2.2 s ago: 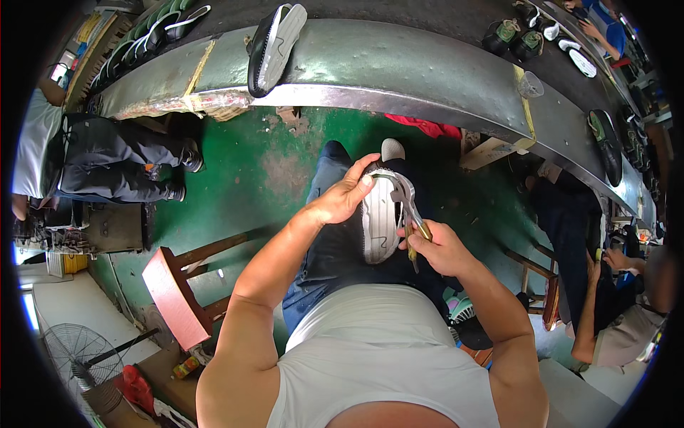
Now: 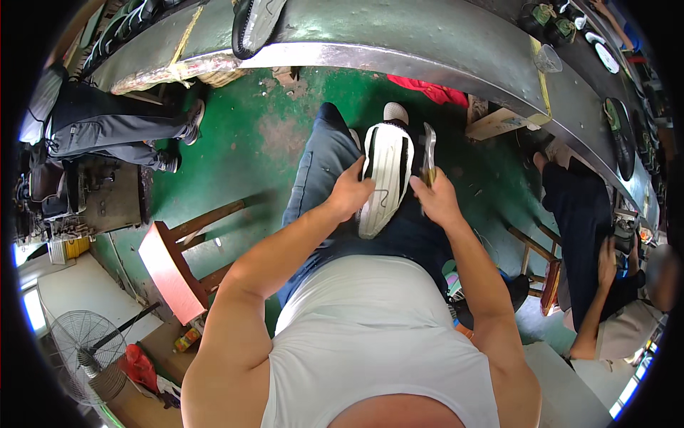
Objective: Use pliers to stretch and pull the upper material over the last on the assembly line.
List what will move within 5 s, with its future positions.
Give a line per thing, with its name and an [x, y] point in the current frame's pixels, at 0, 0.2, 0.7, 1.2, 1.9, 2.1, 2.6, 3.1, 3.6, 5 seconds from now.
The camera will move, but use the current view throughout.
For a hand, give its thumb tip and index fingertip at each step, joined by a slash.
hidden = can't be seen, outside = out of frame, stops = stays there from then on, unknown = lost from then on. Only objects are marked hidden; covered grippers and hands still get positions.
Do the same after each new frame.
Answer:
metal lasting pliers with yellow handles: [429, 163] [415, 201] [412, 191] [418, 149] [445, 193] [434, 193] [419, 189] [401, 183] [419, 198] [405, 218]
black shoe with white insole on green last: [386, 178] [392, 179] [394, 172] [390, 174] [386, 145] [386, 187] [396, 188] [384, 180] [388, 187] [389, 187]
left hand: [370, 185]/[369, 156] [372, 206]/[369, 165] [372, 172]/[366, 159] [386, 183]/[393, 156] [406, 126]/[389, 102] [397, 169]/[389, 148] [382, 182]/[377, 180] [379, 154]/[383, 151] [396, 161]/[392, 157] [392, 188]/[388, 164]
right hand: [412, 182]/[422, 176] [426, 218]/[426, 192] [423, 210]/[424, 190] [421, 176]/[426, 171] [436, 214]/[435, 208] [436, 218]/[436, 204] [433, 211]/[440, 204] [399, 203]/[400, 205] [424, 213]/[416, 219] [412, 234]/[415, 225]

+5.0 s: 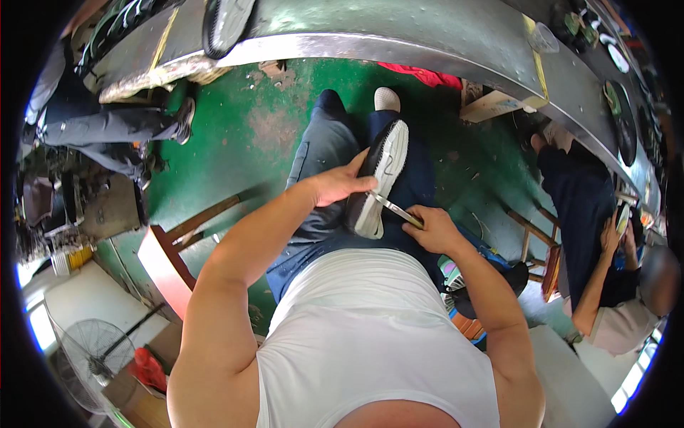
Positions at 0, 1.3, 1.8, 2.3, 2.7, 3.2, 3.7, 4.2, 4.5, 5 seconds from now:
metal lasting pliers with yellow handles: [397, 210] [401, 226] [411, 182] [418, 178] [424, 178] [423, 180] [388, 170] [382, 166] [397, 164] [395, 138]
black shoe with white insole on green last: [378, 178] [380, 176] [373, 172] outside outside outside outside outside outside hidden
black shoe with white insole on green last: [227, 24] [227, 24] [227, 24] [227, 24] [227, 24] [286, 88] [349, 178] [351, 175] [353, 173] [360, 173]
left hand: [381, 180]/[376, 154] [373, 199]/[355, 162] [365, 200]/[351, 161] outside outside [287, 40]/[287, 18] [350, 143]/[349, 116] [349, 142]/[353, 116] [355, 136]/[356, 114] [343, 173]/[341, 145]
right hand: [404, 226]/[407, 217] [422, 240]/[424, 231] [413, 200]/[416, 206] [421, 191]/[414, 199] [429, 188]/[417, 197] [418, 199]/[415, 200] [391, 201]/[386, 191] [393, 191]/[395, 178] [403, 193]/[405, 191] [371, 168]/[390, 162]

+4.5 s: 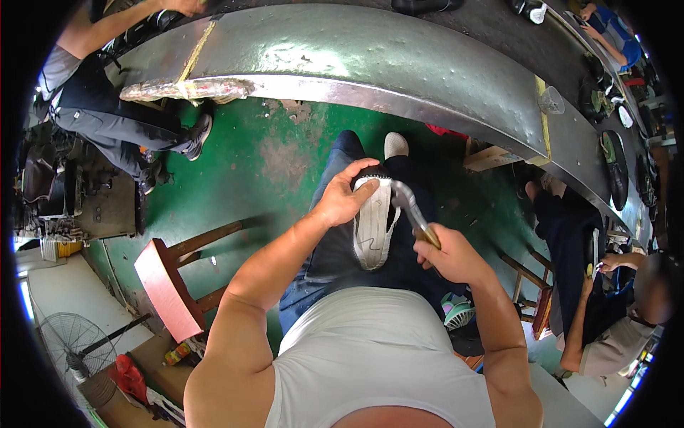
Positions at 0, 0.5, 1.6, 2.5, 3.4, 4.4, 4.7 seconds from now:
metal lasting pliers with yellow handles: [415, 214] [412, 188] [402, 234] [424, 185] [451, 220] [401, 232] [426, 229]
black shoe with white insole on green last: [374, 219] [377, 218] [396, 218] [392, 212] [396, 184] [386, 223] [387, 225]
left hand: [378, 185]/[380, 164] [360, 216]/[359, 190] [380, 224]/[378, 206] [388, 217]/[393, 187] [417, 163]/[408, 140] [394, 199]/[385, 191] [404, 202]/[388, 191]
right hand: [418, 241]/[419, 239] [388, 215]/[404, 210] [422, 254]/[427, 244] [422, 212]/[427, 210] [439, 240]/[440, 234] [396, 252]/[397, 249] [427, 243]/[418, 247]

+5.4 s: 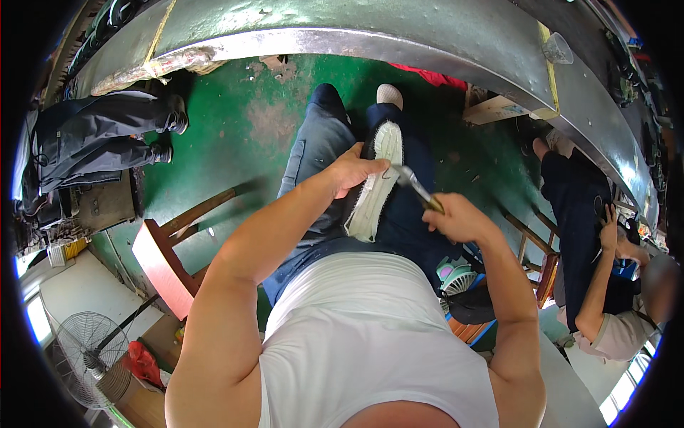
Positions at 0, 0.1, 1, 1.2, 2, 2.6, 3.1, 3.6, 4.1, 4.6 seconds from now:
metal lasting pliers with yellow handles: [418, 188] [407, 210] [408, 239] [420, 232] [592, 113] [594, 94] hidden outside outside hidden
black shoe with white insole on green last: [374, 182] [379, 182] [395, 180] [390, 178] [391, 52] outside outside stops
left hand: [396, 165]/[370, 148] [397, 163]/[374, 148] [386, 205]/[362, 161] [382, 217]/[359, 172] [346, 91]/[352, 42] outside outside outside outside [223, 10]/outside
right hand: [424, 214]/[431, 217] [418, 228]/[421, 218] [420, 256]/[425, 255] [429, 251]/[434, 257] [582, 123]/[588, 122] [593, 104]/[599, 111] outside outside outside outside

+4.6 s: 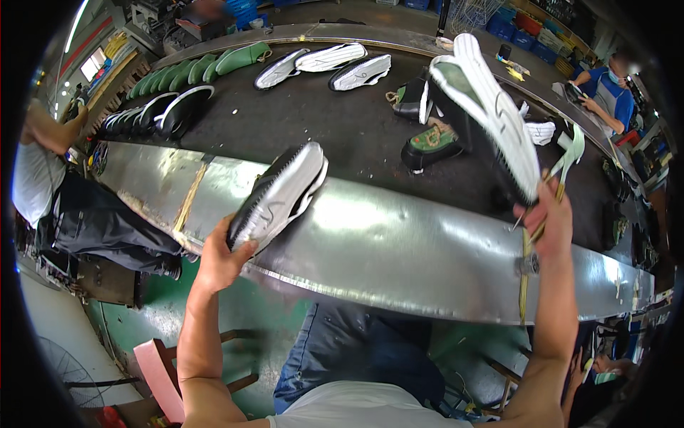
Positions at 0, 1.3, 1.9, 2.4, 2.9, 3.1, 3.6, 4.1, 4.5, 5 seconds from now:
metal lasting pliers with yellow handles: [562, 171] [392, 374] [397, 371] [410, 353] [404, 383] [384, 393] [384, 377] [387, 373] [395, 379] [396, 353]
black shoe with loose white edging on last: [278, 199] [259, 235] stops
black shoe with white insole marked 5: [487, 120] [363, 380] [370, 375] [372, 371] [375, 370] stops
left hand: [258, 238]/[242, 208] [367, 355]/[368, 333] [379, 343]/[382, 326] [359, 362]/[363, 336] [360, 393]/[351, 357] [362, 392]/[353, 359] [353, 366]/[351, 351] [362, 370]/[356, 346] [368, 377]/[372, 356] [371, 380]/[380, 354]
right hand: [539, 183]/[535, 170] [387, 396]/[386, 387] [394, 393]/[398, 387] [387, 374]/[403, 367] [406, 401]/[411, 385] [397, 403]/[399, 386] [394, 392]/[398, 377] [400, 382]/[405, 374] [402, 388]/[403, 379] [398, 366]/[408, 363]

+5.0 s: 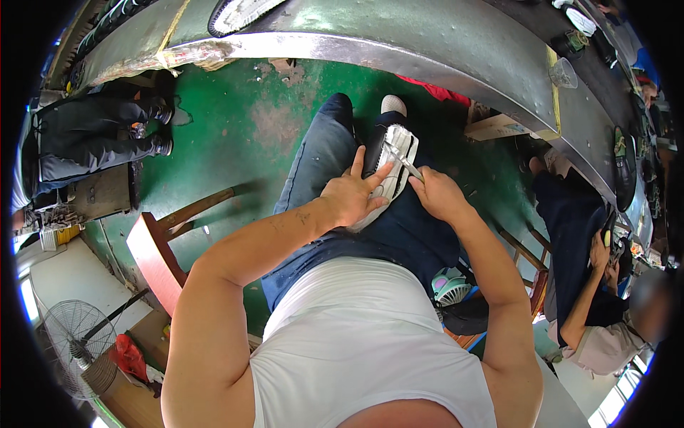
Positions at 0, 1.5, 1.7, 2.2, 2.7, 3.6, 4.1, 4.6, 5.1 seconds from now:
metal lasting pliers with yellow handles: [407, 164] [395, 191] [386, 190] [391, 185] [401, 153] [389, 222] [407, 185] [386, 198] [413, 183]
black shoe with white insole marked 5: [387, 177] [380, 183] [374, 181] [377, 178] [377, 181] [374, 179] [378, 176] [369, 178] [366, 175]
left hand: [380, 198]/[388, 164] [359, 167]/[369, 157] [362, 163]/[365, 151] [372, 167]/[364, 140] [375, 169]/[366, 135] [375, 176]/[363, 150] [375, 204]/[357, 168] [369, 201]/[358, 167] [367, 198]/[358, 166]
right hand: [410, 178]/[421, 179] [415, 216]/[420, 203] [393, 213]/[400, 207] [388, 206]/[384, 207] [404, 167]/[407, 182] [401, 241]/[404, 225] [410, 212]/[410, 215] [391, 214]/[400, 222] [399, 211]/[407, 221]

